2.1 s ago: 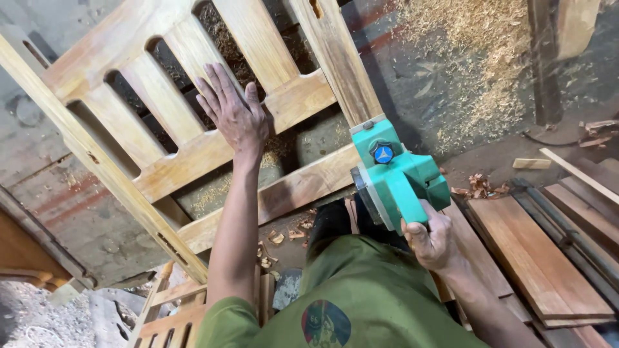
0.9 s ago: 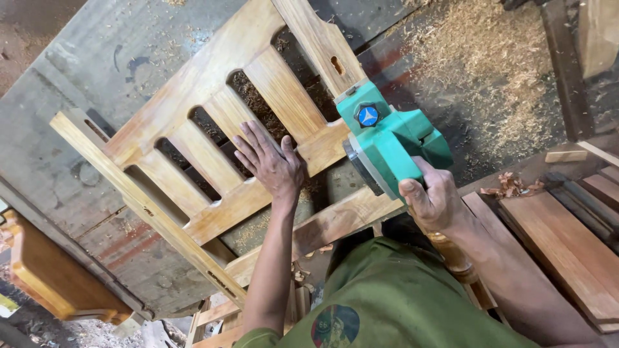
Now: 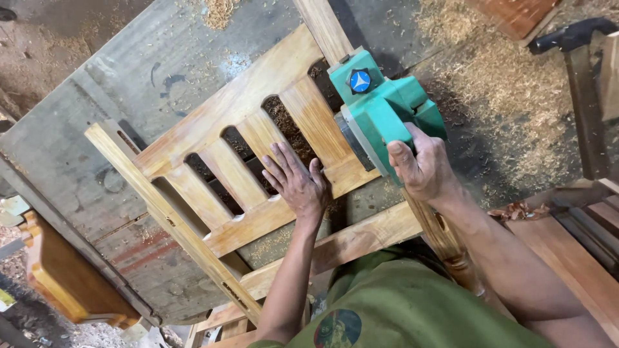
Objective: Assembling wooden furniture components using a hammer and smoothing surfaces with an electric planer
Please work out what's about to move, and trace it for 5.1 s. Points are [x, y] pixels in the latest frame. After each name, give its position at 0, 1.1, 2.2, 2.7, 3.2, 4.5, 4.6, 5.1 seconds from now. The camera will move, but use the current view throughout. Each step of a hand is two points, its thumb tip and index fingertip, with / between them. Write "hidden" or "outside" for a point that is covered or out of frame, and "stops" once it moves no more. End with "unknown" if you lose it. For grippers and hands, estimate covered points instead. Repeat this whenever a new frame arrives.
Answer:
teal electric planer: [385, 114] [325, 31] outside outside outside [418, 167] [418, 164] [399, 152]
right hand: [390, 141]/[395, 163] [323, 34]/[336, 76] outside outside outside [447, 194]/[431, 176] [445, 192]/[431, 173] [424, 177]/[413, 169]

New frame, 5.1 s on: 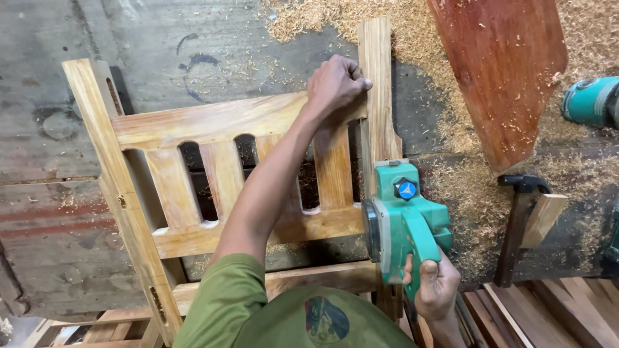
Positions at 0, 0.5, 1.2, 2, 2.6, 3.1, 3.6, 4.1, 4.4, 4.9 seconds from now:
teal electric planer: [406, 227] [405, 228] [401, 231] [398, 181] [400, 138] [399, 96] [405, 39] [433, 19] [514, 216] outside
left hand: [369, 82]/[359, 87] [375, 116]/[355, 81] [324, 76]/[308, 103] [318, 73]/[308, 101] [317, 71]/[309, 103] [315, 71]/[309, 102] [316, 71]/[310, 102] [318, 71]/[314, 107] [333, 82]/[320, 72] [364, 293]/[369, 265]
right hand: [429, 260]/[409, 244] [426, 264]/[405, 264] [415, 273]/[396, 257] [413, 218]/[394, 206] [415, 161]/[391, 164] [416, 109]/[391, 122] [417, 36]/[394, 64] [446, 1]/outside [533, 250]/[493, 244] outside

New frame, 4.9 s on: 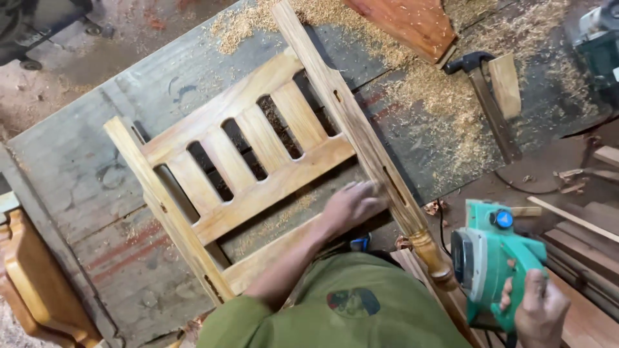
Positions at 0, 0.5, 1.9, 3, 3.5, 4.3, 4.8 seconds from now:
teal electric planer: [495, 263] [508, 318] [346, 336] outside [305, 342] [279, 323] [262, 306]
left hand: [366, 196]/[363, 174] [236, 312]/[251, 317] [259, 301]/[252, 302] [202, 261]/[178, 255] stops
right hand: [537, 262]/[507, 263] [552, 323]/[521, 316] [366, 347]/[359, 330] outside outside outside/[293, 344] [266, 337]/[275, 327]

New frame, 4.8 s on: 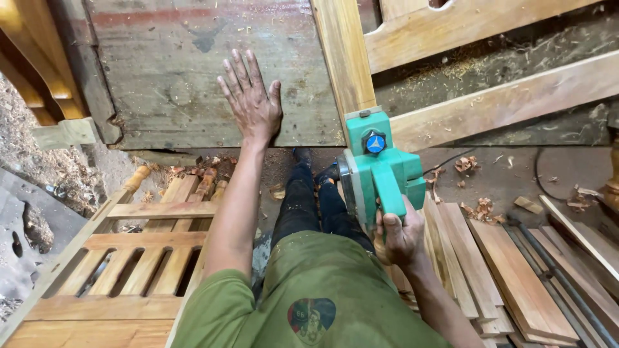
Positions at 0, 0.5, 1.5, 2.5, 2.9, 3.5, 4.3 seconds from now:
teal electric planer: [381, 174] [377, 140] [363, 56] outside outside outside outside
right hand: [390, 212]/[378, 205] [386, 177]/[374, 174] [368, 84]/[355, 114] outside/[332, 3] outside outside outside

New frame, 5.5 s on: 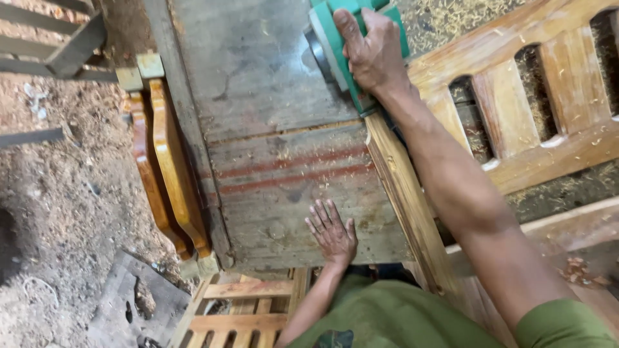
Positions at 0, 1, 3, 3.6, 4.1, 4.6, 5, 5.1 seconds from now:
teal electric planer: [353, 39] outside outside outside outside outside [465, 339] [463, 335]
left hand: [351, 219]/[327, 202] [446, 288]/[439, 260] [444, 270]/[445, 249] [351, 213]/[330, 201] [348, 221]/[329, 203] stops
right hand: [341, 18]/[347, 43] outside outside outside outside outside outside outside

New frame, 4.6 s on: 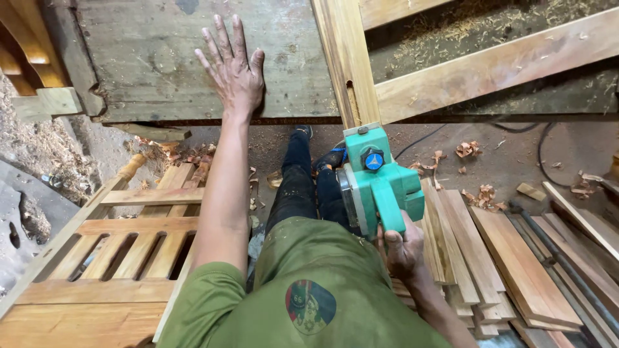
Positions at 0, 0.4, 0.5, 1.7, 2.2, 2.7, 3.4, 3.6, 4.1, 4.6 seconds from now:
teal electric planer: [380, 189] [379, 172] [377, 167] [367, 99] [361, 61] [356, 6] outside outside outside outside
left hand: [261, 52]/[235, 20] [261, 51]/[236, 19] [261, 51]/[235, 19] [262, 44]/[236, 11] stops
right hand: [394, 231]/[378, 219] [393, 215]/[378, 206] [393, 211]/[377, 202] [376, 139]/[363, 140] [371, 97]/[358, 108] [364, 41]/[349, 63] outside outside outside outside

